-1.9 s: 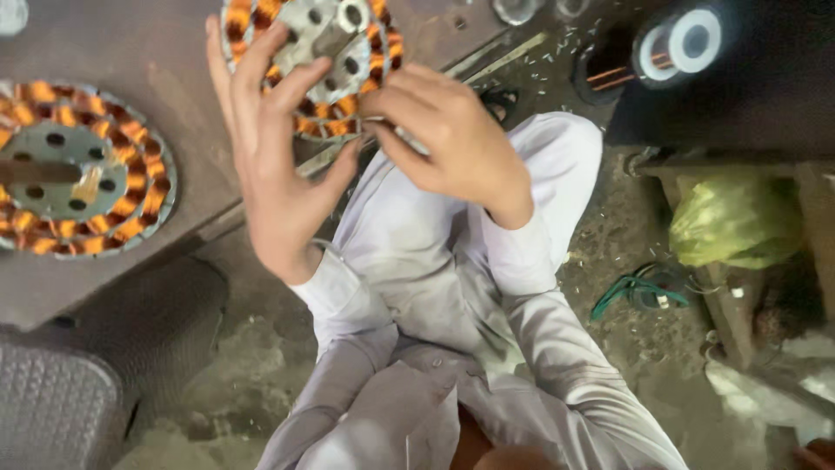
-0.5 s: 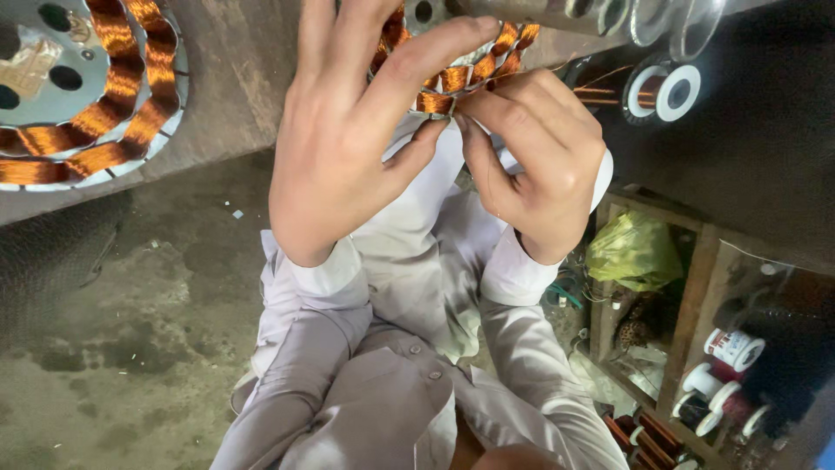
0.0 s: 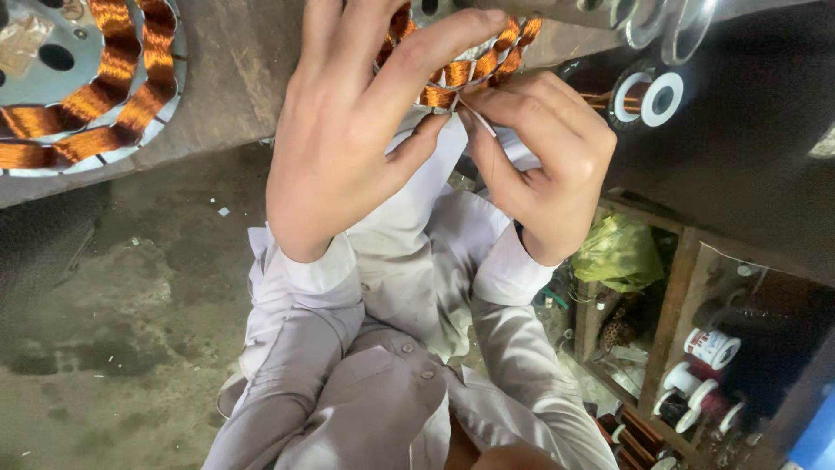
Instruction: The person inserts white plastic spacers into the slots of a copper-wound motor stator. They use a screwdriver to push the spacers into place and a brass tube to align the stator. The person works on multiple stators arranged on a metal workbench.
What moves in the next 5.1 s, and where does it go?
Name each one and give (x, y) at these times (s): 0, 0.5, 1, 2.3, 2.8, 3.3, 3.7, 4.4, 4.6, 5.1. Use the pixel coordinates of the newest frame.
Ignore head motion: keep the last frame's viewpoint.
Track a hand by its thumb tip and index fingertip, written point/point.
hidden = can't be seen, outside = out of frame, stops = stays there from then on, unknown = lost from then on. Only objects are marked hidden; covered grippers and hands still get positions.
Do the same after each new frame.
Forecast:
copper-wound stator with shaft: (446, 26) (448, 19) (449, 15) (446, 10) (437, 17) (440, 6) outside outside stops
white plastic spacer strip: (478, 117) (480, 99) (487, 100) (496, 81) stops
black-handled screwdriver: hidden hidden hidden hidden hidden (574, 24) (600, 142) (591, 130) (591, 136) (604, 120)
left hand: (408, 125)/(464, 32) (414, 117)/(466, 29) (414, 112)/(463, 27) (417, 129)/(446, 24) (428, 124)/(426, 18) (425, 118)/(426, 15) (438, 108)/(440, 1) (424, 110)/outside (425, 110)/outside (426, 109)/outside
right hand: (473, 125)/(478, 94) (473, 103)/(488, 87) (478, 99)/(491, 89) unknown

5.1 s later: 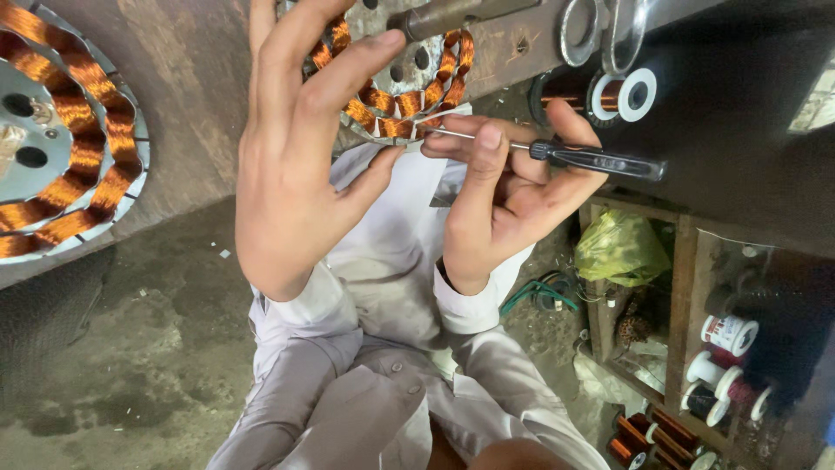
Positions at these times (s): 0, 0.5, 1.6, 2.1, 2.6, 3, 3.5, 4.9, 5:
black-handled screwdriver: (543, 150) (520, 154) (436, 193) (527, 86) (480, 55) stops
left hand: (384, 153)/(375, 62) (396, 148)/(370, 65) (386, 151)/(366, 81) (383, 159)/(345, 75) (384, 150)/(352, 64) stops
right hand: (494, 132)/(550, 118) (462, 132)/(511, 136) (408, 148)/(440, 158) (542, 41)/(570, 7) (473, 123)/(491, 108) (517, 113)/(516, 114) (457, 102)/(466, 78) (433, 130)/(456, 127) (434, 129)/(458, 122)

